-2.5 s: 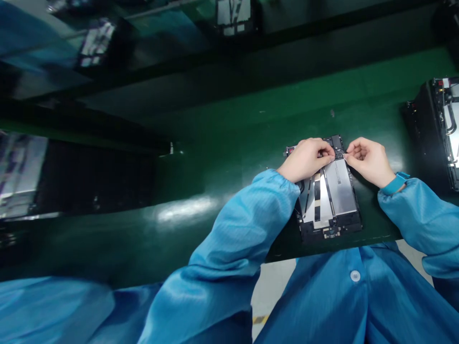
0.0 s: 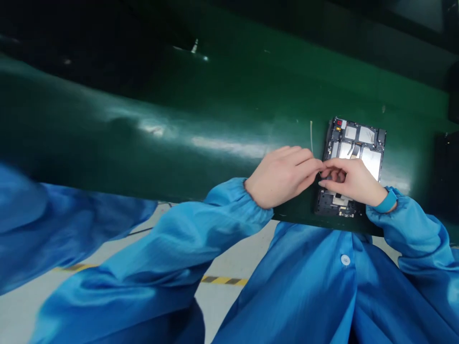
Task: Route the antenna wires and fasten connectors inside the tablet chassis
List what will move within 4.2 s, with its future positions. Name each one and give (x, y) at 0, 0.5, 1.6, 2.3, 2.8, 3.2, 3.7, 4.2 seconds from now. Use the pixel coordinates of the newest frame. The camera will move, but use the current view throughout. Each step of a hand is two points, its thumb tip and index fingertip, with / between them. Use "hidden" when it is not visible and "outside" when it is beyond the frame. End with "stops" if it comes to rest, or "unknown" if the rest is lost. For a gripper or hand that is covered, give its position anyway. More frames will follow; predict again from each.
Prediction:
left hand: (317, 170)/(319, 175) (321, 162)/(329, 138) (325, 174)/(320, 156) (324, 169)/(318, 154) (322, 160)/(317, 146) (325, 153)/(319, 138) (336, 143)/(322, 133) (330, 139)/(321, 137)
right hand: (323, 182)/(319, 174) (345, 177)/(345, 179) (334, 159)/(330, 163) (334, 150)/(330, 153) (330, 146)/(326, 147) (335, 137)/(332, 131) (339, 137)/(334, 134) (374, 142)/(382, 127)

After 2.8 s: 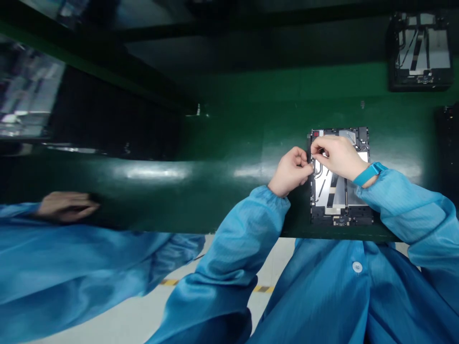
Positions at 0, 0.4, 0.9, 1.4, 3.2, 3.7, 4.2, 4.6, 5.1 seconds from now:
open tablet chassis: (422, 52) (422, 52) (422, 52) (422, 52) (391, 27) (360, 101) (335, 159) (343, 179) (345, 180)
left hand: (312, 170)/(304, 158) (315, 163)/(305, 150) (322, 150)/(307, 144) (317, 147)/(308, 148) (360, 72)/(340, 68) unknown
right hand: (319, 154)/(313, 157) (320, 144)/(314, 140) (326, 143)/(319, 142) (362, 138)/(367, 120) (363, 134)/(357, 129) (361, 129)/(356, 120) (388, 131)/(382, 129) (372, 133)/(371, 126) (338, 125)/(340, 127)

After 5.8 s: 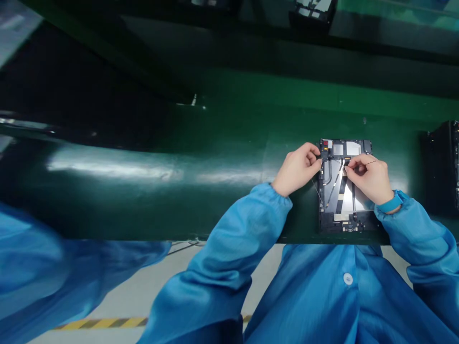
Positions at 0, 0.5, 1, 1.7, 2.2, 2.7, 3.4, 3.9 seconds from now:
left hand: (318, 162)/(318, 159) (322, 164)/(319, 159) (320, 162)/(319, 159) (319, 156)/(320, 162) (335, 165)/(330, 163) (337, 172)/(336, 172) (357, 158)/(355, 160) (357, 158)/(356, 161)
right hand: (349, 169)/(348, 170) (345, 172)/(343, 175) (347, 174)/(345, 176) (348, 175)/(347, 176) (361, 154)/(358, 152) (363, 165)/(366, 164) (367, 160)/(374, 159) (367, 162)/(376, 160)

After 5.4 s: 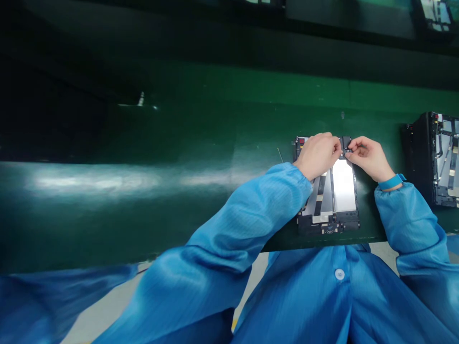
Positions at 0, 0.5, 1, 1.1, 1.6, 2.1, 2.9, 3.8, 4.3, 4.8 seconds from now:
left hand: (335, 150)/(337, 155) (337, 150)/(337, 155) (338, 150)/(337, 153) (338, 150)/(337, 154) (284, 143)/(292, 139) (293, 181)/(299, 179) (302, 202)/(297, 174) (302, 187)/(290, 172) (300, 188)/(290, 170) (300, 179)/(288, 172)
right hand: (344, 157)/(349, 149) (344, 157)/(351, 151) (342, 157)/(354, 149) (343, 156)/(353, 149) (358, 141)/(364, 137) (299, 197)/(299, 192) (302, 181)/(299, 184) (300, 174)/(295, 181) (298, 164)/(294, 170) (298, 163)/(292, 169)

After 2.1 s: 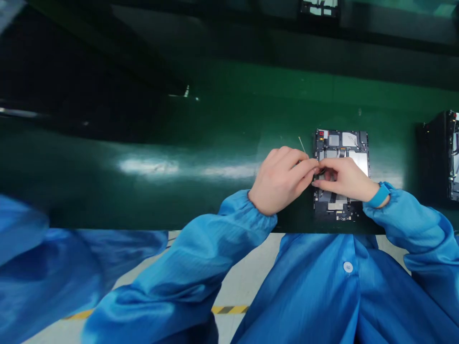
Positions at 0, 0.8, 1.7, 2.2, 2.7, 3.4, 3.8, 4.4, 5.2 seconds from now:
open tablet chassis: (342, 175) (342, 175) (340, 174) (340, 176) (340, 176) (340, 176) (340, 176) (340, 176) (322, 162)
left hand: (312, 168)/(316, 168) (317, 190)/(313, 165) (318, 176)/(308, 162) (316, 177)/(308, 161) (316, 169)/(306, 162) (315, 168)/(306, 156) (316, 157)/(307, 146) (321, 148)/(309, 147) (311, 156)/(299, 134)
right hand: (316, 184)/(316, 179) (318, 171)/(316, 174) (316, 164)/(312, 170) (315, 156)/(311, 161) (315, 155)/(309, 159) (317, 149)/(311, 152) (323, 146)/(317, 144) (326, 146)/(319, 144) (333, 169)/(343, 142)

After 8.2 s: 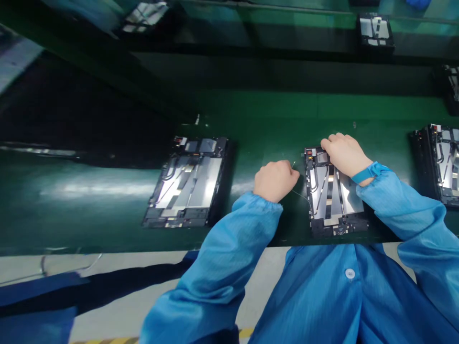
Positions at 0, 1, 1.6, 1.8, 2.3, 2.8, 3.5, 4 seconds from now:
left hand: (290, 172)/(289, 177) (308, 168)/(307, 162) (310, 173)/(306, 162) (310, 173)/(305, 162) (309, 175)/(304, 162) (307, 168)/(308, 169) (309, 166)/(311, 172) (307, 164)/(308, 169)
right hand: (333, 147)/(326, 149) (336, 159)/(332, 160) (335, 173)/(329, 175) (336, 177)/(331, 179) (335, 179)/(329, 182) (342, 176)/(335, 174) (342, 175)/(337, 175) (349, 158)/(346, 156)

